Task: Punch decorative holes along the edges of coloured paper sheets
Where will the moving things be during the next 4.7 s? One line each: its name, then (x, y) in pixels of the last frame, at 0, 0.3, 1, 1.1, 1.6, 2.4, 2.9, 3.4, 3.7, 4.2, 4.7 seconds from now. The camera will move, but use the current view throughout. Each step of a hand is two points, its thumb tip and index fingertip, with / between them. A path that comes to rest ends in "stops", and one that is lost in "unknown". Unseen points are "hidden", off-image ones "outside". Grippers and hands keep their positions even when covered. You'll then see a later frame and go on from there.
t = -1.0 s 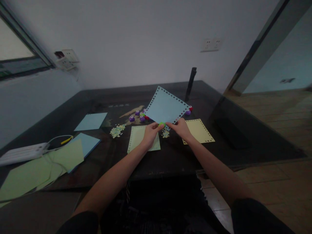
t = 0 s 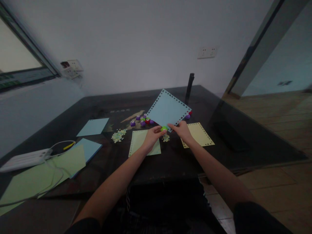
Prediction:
light blue perforated paper sheet: (168, 109) (172, 108) (172, 108) (172, 108) (170, 108) (190, 98) (209, 111) (204, 115) (197, 120) (192, 128) (195, 132)
green craft hole punch: (164, 129) (166, 131) (166, 135) (165, 135) (165, 135) (164, 129) (177, 119) hidden hidden hidden (181, 117)
left hand: (167, 131)/(165, 127) (169, 136)/(168, 127) (167, 141)/(170, 131) (166, 141)/(170, 131) (165, 141)/(170, 128) (164, 127)/(166, 125) (178, 122)/(178, 119) unknown
right hand: (168, 125)/(170, 127) (171, 122)/(172, 123) (171, 121)/(172, 123) (171, 121)/(172, 123) (170, 122)/(170, 124) (190, 113)/(191, 110) (210, 123)/(211, 121) (211, 124)/(209, 122) (206, 126)/(206, 125) (203, 127)/(204, 127) (206, 129)/(205, 124)

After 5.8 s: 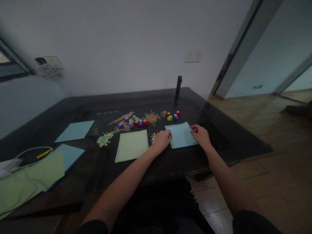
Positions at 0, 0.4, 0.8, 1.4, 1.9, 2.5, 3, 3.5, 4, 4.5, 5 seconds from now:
light green perforated paper sheet: (132, 145) (132, 145) (132, 145) (132, 145) (132, 145) (132, 145) (133, 145) (132, 135) (135, 126) (130, 121) (121, 119)
left hand: (171, 137)/(171, 137) (171, 138)/(172, 137) (171, 138)/(172, 137) (172, 138)/(172, 137) (137, 134)/(138, 132) (133, 141)/(131, 132) (133, 140)/(130, 132) (126, 128)/(123, 126) (137, 139)/(139, 142) (136, 134)/(136, 136) (131, 130)/(131, 127)
right hand: (192, 131)/(190, 129) (191, 132)/(190, 129) (192, 131)/(191, 130) (192, 131)/(190, 130) (174, 130)/(172, 129) (143, 138)/(143, 131) (144, 136)/(143, 130) (142, 132)/(143, 130) (145, 124)/(146, 122) (151, 123)/(151, 121) (145, 124)/(145, 121)

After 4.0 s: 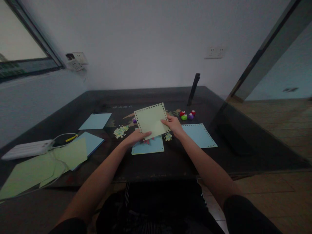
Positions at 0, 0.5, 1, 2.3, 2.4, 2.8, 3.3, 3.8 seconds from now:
light green perforated paper sheet: (152, 121) (147, 116) (140, 113) (157, 112) (158, 112) (162, 115) stops
red craft hole punch: (160, 119) (160, 119) (160, 118) (173, 124) stops
left hand: (151, 134)/(152, 137) (150, 129)/(150, 132) (147, 125)/(145, 122) (160, 128)/(161, 132) (161, 128)/(162, 133) (162, 130)/(163, 134) stops
right hand: (161, 121)/(160, 119) (165, 120)/(165, 118) (159, 121)/(159, 118) (174, 124)/(173, 122) (174, 124)/(174, 123) stops

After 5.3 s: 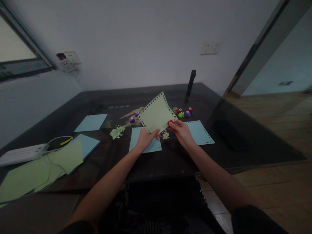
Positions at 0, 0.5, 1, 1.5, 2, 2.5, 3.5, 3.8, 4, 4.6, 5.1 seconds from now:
light green perforated paper sheet: (158, 115) (158, 116) (158, 116) (158, 116) (157, 115) (158, 115) (159, 115) (157, 114) (156, 114) (151, 111) (151, 112)

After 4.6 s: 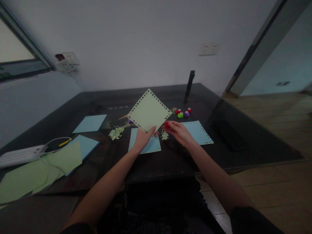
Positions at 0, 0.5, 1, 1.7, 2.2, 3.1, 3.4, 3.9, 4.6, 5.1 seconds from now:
light green perforated paper sheet: (150, 112) (150, 112) (151, 112) (152, 115) (157, 118) (163, 122) (165, 123) (183, 118) (193, 133) (193, 133)
red craft hole punch: (166, 125) (168, 126) (167, 128) (179, 116) (187, 114) (183, 114) (183, 114) stops
left hand: (156, 127)/(157, 133) (156, 127)/(157, 134) (156, 127)/(158, 134) (154, 127)/(156, 127) (156, 130)/(158, 128) (159, 132)/(159, 132) (161, 134)/(160, 132) (169, 122)/(164, 113) (180, 134)/(181, 133) (179, 135)/(181, 133)
right hand: (168, 123)/(166, 123) (171, 120)/(166, 126) (167, 124)/(166, 129) (174, 120)/(175, 113) (185, 118)/(186, 116) (181, 115)/(182, 113) (174, 117)/(176, 119) (193, 116)/(193, 115) (201, 129)/(201, 126) (201, 129)/(201, 127)

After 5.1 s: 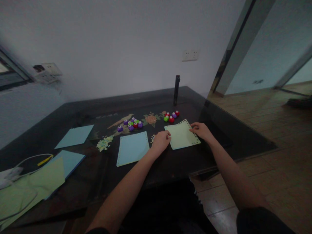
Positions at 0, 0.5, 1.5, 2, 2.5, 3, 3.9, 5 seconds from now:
light blue perforated paper sheet: (133, 148) (133, 148) (133, 148) (133, 148) (133, 148) (133, 147) (138, 128) (152, 123)
left hand: (169, 138)/(170, 137) (169, 139)/(170, 137) (170, 139)/(171, 138) (149, 135)/(150, 135) (135, 143)/(132, 133) (135, 143)/(131, 135) (130, 132)/(132, 129) (121, 130)/(117, 123)
right hand: (190, 130)/(190, 128) (190, 129)/(190, 128) (190, 130)/(191, 128) (185, 125)/(185, 123) (142, 137)/(144, 132) (144, 135)/(143, 132) (148, 130)/(149, 129) (159, 134)/(160, 134)

